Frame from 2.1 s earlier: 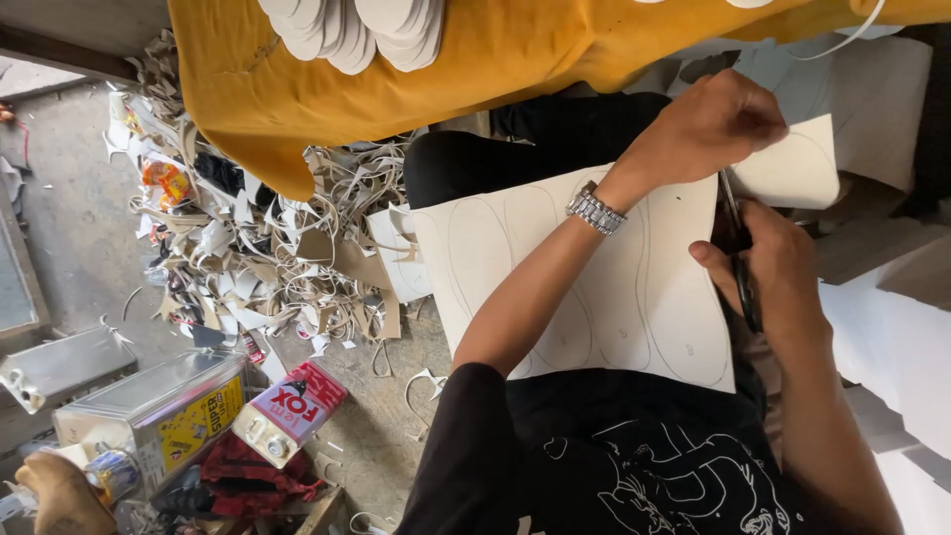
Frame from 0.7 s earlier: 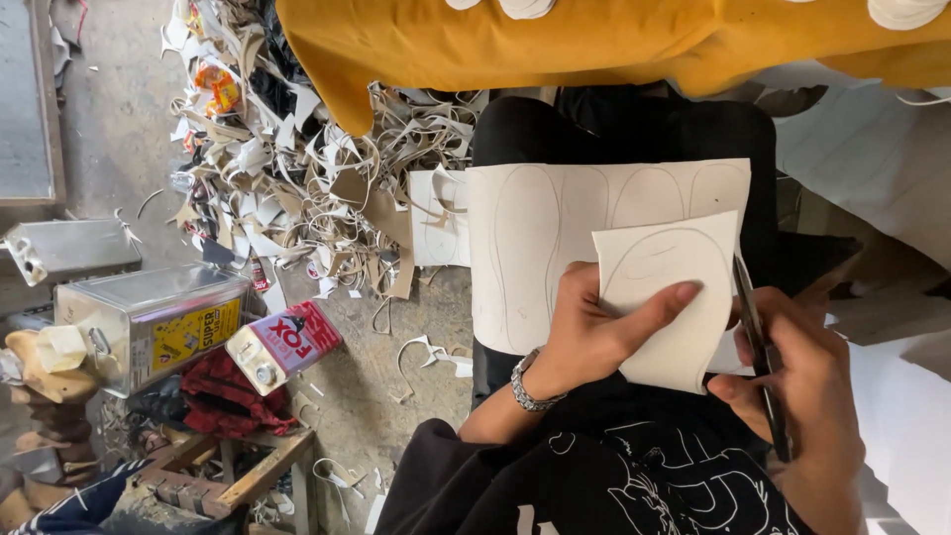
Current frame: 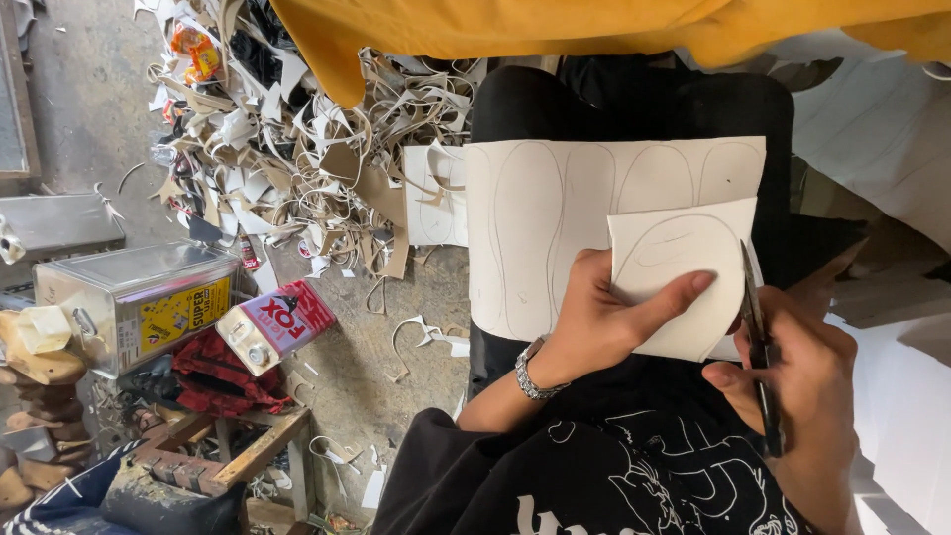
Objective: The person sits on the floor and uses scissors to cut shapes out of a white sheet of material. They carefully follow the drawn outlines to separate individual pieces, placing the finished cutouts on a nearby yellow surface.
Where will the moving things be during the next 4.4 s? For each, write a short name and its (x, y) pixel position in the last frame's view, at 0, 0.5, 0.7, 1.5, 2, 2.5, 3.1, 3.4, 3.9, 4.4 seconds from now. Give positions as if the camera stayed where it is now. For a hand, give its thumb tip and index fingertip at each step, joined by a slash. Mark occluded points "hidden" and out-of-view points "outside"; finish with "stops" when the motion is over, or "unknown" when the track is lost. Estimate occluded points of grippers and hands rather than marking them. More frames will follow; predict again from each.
black-handled scissors: (758, 339) (761, 337) (757, 334) (760, 337) (742, 334) (740, 330) (753, 332) (758, 337) (768, 344) (780, 341)
white insole piece: (681, 275) (684, 280) (684, 280) (652, 261) (662, 262) (665, 263) (677, 282) (676, 285) (674, 300) (663, 314)
left hand: (706, 282)/(675, 306) (701, 288)/(695, 282) (703, 290)/(693, 289) (674, 271)/(672, 258) (679, 273)/(675, 268) (683, 272)/(683, 267) (693, 295)/(663, 312) (687, 301)/(688, 294) (683, 321)/(681, 306) (679, 332)/(637, 324)
right hand: (713, 371)/(746, 351) (720, 393)/(758, 348) (714, 386)/(736, 338) (726, 350)/(733, 335) (701, 360)/(722, 341) (697, 355)/(725, 346) (701, 366)/(742, 340) (705, 367)/(754, 344) (710, 385)/(754, 338) (710, 380)/(790, 349)

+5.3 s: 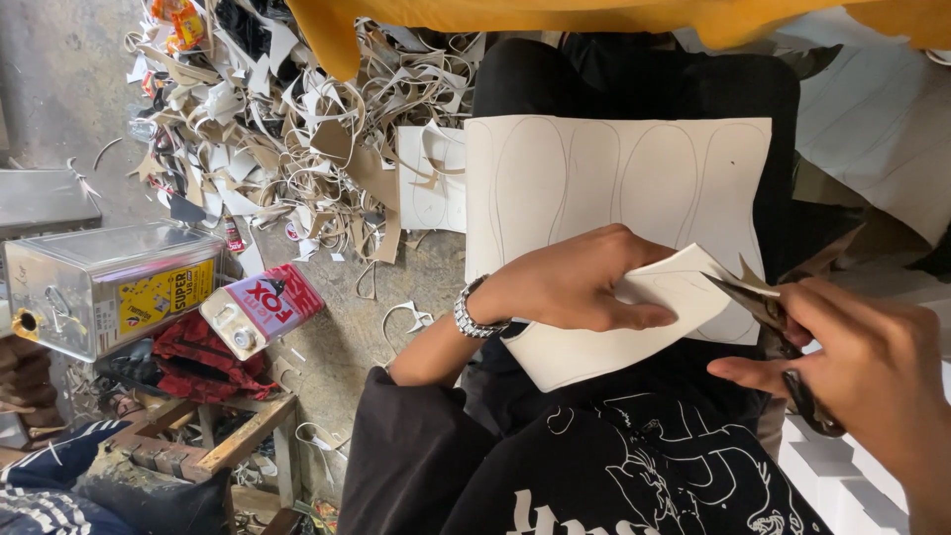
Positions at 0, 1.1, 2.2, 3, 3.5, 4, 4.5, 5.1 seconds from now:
black-handled scissors: (783, 324) (765, 327) (784, 338) (782, 324) (794, 333) (802, 328) (792, 319) (789, 318)
white insole piece: (639, 327) (618, 289) (597, 290) (583, 257) (595, 244) (637, 220) (613, 219) (627, 226)
left hand: (673, 320)/(669, 309) (719, 288)/(698, 330) (667, 303)/(687, 301) (636, 295)/(686, 310) (633, 295)/(688, 318) (683, 286)/(694, 268) (678, 265)/(682, 264) (691, 272)/(672, 288)
right hand: (702, 363)/(820, 353) (714, 369)/(742, 303) (722, 383)/(768, 337) (717, 389)/(790, 326) (717, 373)/(799, 340) (728, 360)/(823, 348) (717, 352)/(800, 327) (712, 368)/(786, 313)

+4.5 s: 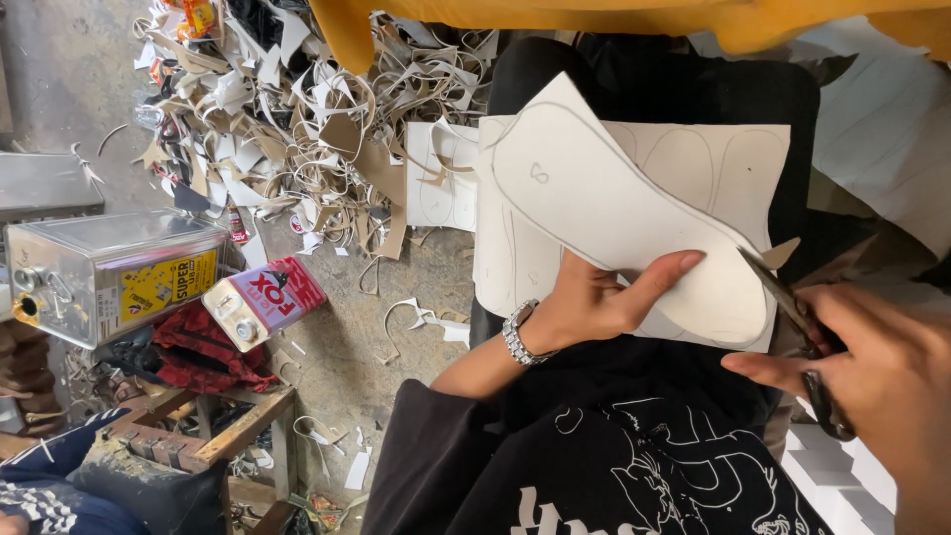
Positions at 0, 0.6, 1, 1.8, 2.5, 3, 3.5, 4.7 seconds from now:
black-handled scissors: (802, 321) (800, 320) (805, 323) (784, 322) (776, 317) (774, 310) stops
white insole piece: (627, 215) (643, 222) (654, 223) (671, 230) (678, 232) (688, 240) (685, 247) (698, 260)
left hand: (692, 263)/(695, 262) (707, 270)/(686, 286) (712, 279)/(717, 265) (697, 250)/(649, 301) (698, 250)/(658, 291) (710, 260)/(687, 297) (700, 272)/(707, 282) (707, 243)/(693, 275)
right hand: (726, 353)/(810, 330) (722, 368)/(797, 315) (725, 356)/(807, 324) (710, 364)/(768, 296) (701, 353)/(766, 300) (704, 354)/(770, 306) (695, 343)/(769, 311) (697, 345)/(768, 302)

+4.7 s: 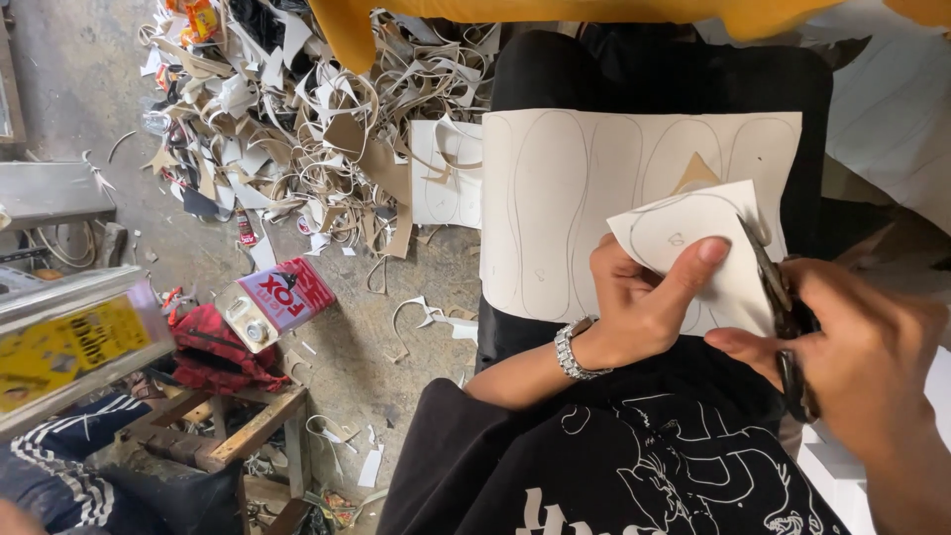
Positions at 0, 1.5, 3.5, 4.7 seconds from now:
white insole piece: (706, 260) (673, 285) (616, 248) (602, 209)
left hand: (715, 242)/(701, 275) (699, 288)/(692, 293) (705, 273)/(730, 253) (707, 298)/(732, 277)
right hand: (707, 344)/(780, 299) (720, 355)/(812, 334) (720, 331)/(751, 306) (724, 366)/(821, 338)

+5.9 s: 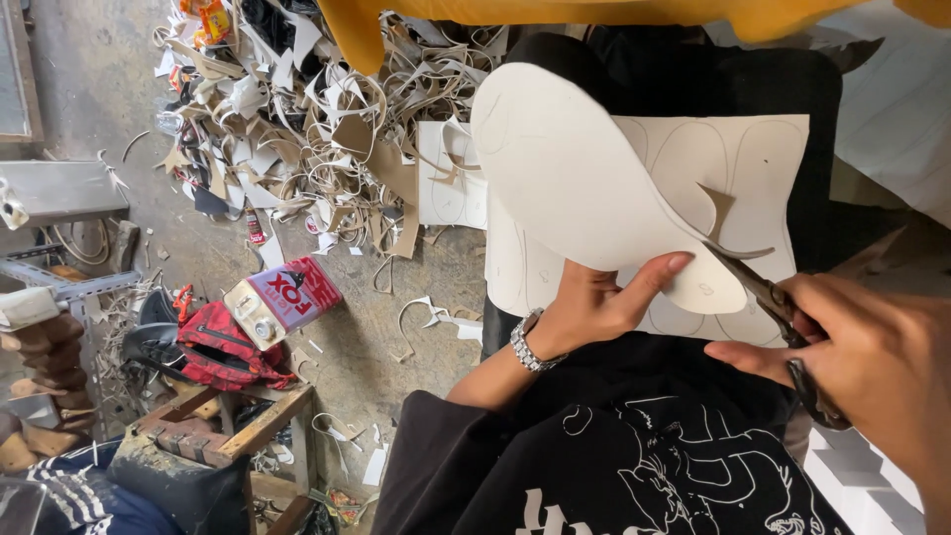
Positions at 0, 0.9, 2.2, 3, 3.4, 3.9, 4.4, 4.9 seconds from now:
black-handled scissors: (780, 312) (768, 313) (745, 317) (747, 308) (767, 303) (776, 262) (757, 247) (752, 242)
white insole piece: (597, 196) (617, 200) (641, 209) (647, 213) (647, 188) outside outside outside
left hand: (679, 264)/(686, 264) (672, 249)/(653, 291) (692, 267)/(690, 278) (703, 274)/(699, 263) (691, 257)/(674, 285) (718, 106)/outside outside outside
right hand: (705, 350)/(816, 341) (692, 350)/(791, 332) (679, 354)/(733, 316) (677, 352)/(738, 309) (708, 347)/(748, 307) (789, 259)/(731, 232) (768, 231)/(720, 212) (759, 231)/(713, 215)

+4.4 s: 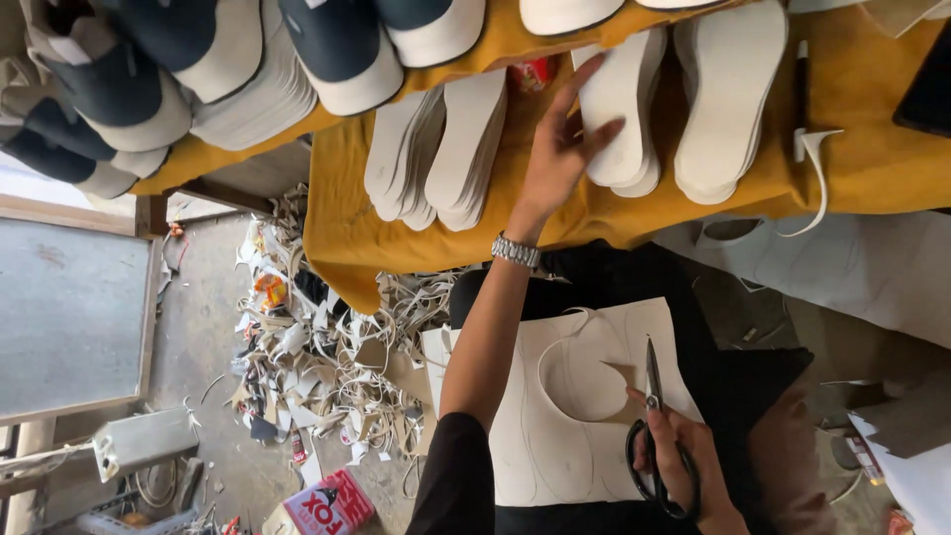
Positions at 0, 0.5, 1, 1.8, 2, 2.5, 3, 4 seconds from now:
black-handled scissors: (655, 416) (656, 411) (676, 420) (682, 419) (696, 424) (726, 412) (782, 477) (738, 496)
large white sheet with outlines: (565, 409) (565, 409) (565, 409) (565, 409) (565, 409) (574, 398) (573, 367) (588, 363)
white insole piece: (621, 104) (631, 97) (618, 152) hidden hidden hidden hidden hidden
left hand: (617, 130)/(603, 68) (672, 131)/(618, 81) (624, 296)/(582, 226) (449, 460)/(457, 457) (576, 511)/(595, 498) (623, 493)/(629, 487) (641, 433)/(652, 443) (679, 430)/(690, 455)
right hand: (650, 404)/(625, 389) (649, 403)/(623, 391) (687, 413)/(648, 390) (688, 414)/(654, 395) (708, 417)/(667, 392) (747, 408)/(694, 387) (775, 476)/(735, 456) (714, 502)/(727, 528)

